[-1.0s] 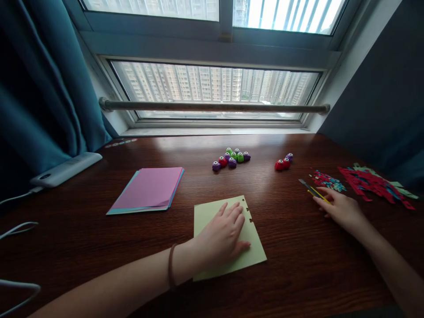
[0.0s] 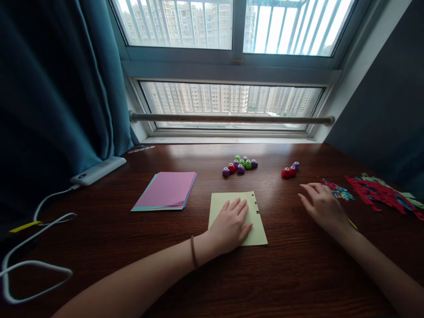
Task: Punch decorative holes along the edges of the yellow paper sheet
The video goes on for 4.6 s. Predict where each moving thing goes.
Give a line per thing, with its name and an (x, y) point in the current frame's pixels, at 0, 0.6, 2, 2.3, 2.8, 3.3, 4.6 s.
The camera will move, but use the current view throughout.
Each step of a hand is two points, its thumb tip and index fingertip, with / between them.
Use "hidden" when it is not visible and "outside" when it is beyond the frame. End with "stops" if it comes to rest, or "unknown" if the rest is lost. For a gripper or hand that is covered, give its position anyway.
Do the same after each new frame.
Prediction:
purple craft punch: (240, 170) (240, 170) (267, 198) (266, 204) (266, 207) (265, 207) (260, 212)
left hand: (251, 225)/(250, 208) (251, 225)/(250, 206) (255, 228)/(244, 199) (254, 227)/(245, 199) (255, 226)/(245, 198) (254, 227)/(243, 198) (256, 229)/(241, 195)
right hand: (301, 196)/(301, 186) (244, 174)/(238, 166) (270, 204)/(267, 196) (267, 209)/(267, 202) (267, 212)/(269, 208) (265, 213)/(268, 209) (264, 216)/(261, 206)

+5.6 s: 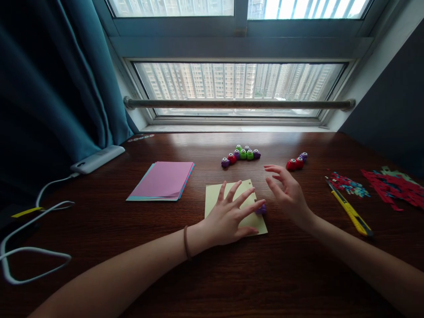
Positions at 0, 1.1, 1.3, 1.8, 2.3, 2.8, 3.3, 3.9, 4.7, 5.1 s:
purple craft punch: (261, 208) (258, 211) (258, 211) (258, 210) (260, 208) (268, 197) (289, 171) stops
left hand: (259, 233)/(264, 203) (259, 231)/(258, 208) (258, 231)/(258, 208) (258, 230)/(259, 205) (255, 229)/(263, 201) (256, 230)/(256, 192) (256, 231)/(255, 195) (256, 233)/(256, 196) stops
right hand: (268, 179)/(265, 170) (244, 175)/(248, 170) (244, 174)/(248, 170) (244, 174)/(245, 170) (261, 196)/(260, 185) (273, 201)/(267, 182) (290, 175)/(294, 170) (264, 203)/(264, 202) (265, 201)/(265, 204) (267, 200)/(267, 202)

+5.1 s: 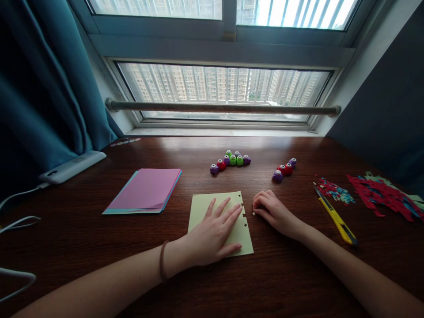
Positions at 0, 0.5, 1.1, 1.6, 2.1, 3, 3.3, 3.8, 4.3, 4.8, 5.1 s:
purple craft punch: (214, 169) (214, 169) (214, 169) (214, 169) (214, 169) (216, 173) (216, 179) (224, 174) (262, 196) (258, 211) (257, 213)
tiny yellow paper cutout: (254, 214) (252, 215) (284, 176) (334, 161) (335, 161) hidden hidden hidden hidden hidden hidden
right hand: (256, 211)/(256, 212) (255, 214)/(256, 216) (287, 177)/(288, 174) (334, 162)/(337, 159) (333, 161)/(336, 159) (220, 171)/(212, 169) (226, 177)/(219, 172) (221, 178)/(220, 172) (262, 205)/(261, 190) (257, 219)/(253, 207) (255, 221)/(253, 210)

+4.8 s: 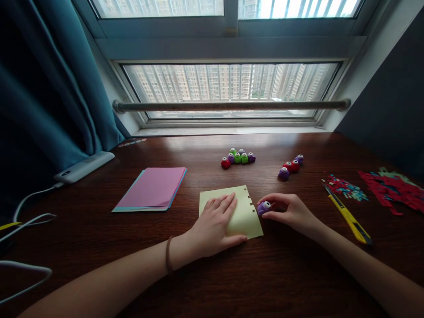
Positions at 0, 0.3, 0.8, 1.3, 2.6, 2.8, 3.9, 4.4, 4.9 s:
purple craft punch: (264, 208) (262, 210) (262, 210) (261, 214) (255, 217) (256, 218) (257, 221) stops
left hand: (246, 240)/(239, 200) (245, 238)/(238, 199) (246, 237)/(238, 200) (245, 237)/(236, 199) (246, 238)/(238, 197) (246, 238)/(240, 197) (260, 244)/(263, 210) (259, 240)/(263, 212) (257, 238)/(263, 214)
right hand: (263, 216)/(259, 204) (261, 218)/(258, 207) (261, 219)/(260, 207) (260, 224)/(259, 213) (261, 223)/(255, 211) (260, 223)/(255, 211) (255, 206)/(254, 192) (255, 206)/(251, 194) (255, 207)/(249, 196)

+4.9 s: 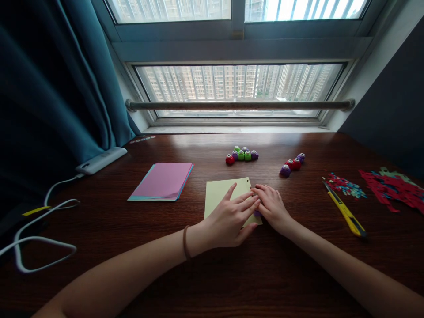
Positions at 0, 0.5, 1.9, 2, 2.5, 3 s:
purple craft punch: (257, 213) (257, 211) (283, 174) stops
left hand: (258, 225)/(263, 206) (252, 220)/(260, 199) (244, 219)/(247, 200) stops
right hand: (257, 200)/(252, 191) (257, 197)/(255, 190) (261, 208)/(261, 206) (258, 210)/(259, 210) (260, 208)/(261, 211) (262, 198)/(262, 195)

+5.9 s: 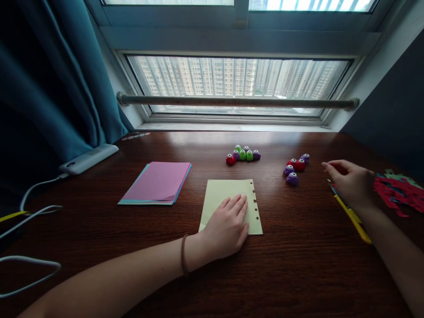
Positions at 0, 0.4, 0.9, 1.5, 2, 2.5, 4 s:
red craft punch: (231, 159) (231, 159) (231, 159) (229, 160) (235, 161) (269, 184) (267, 213)

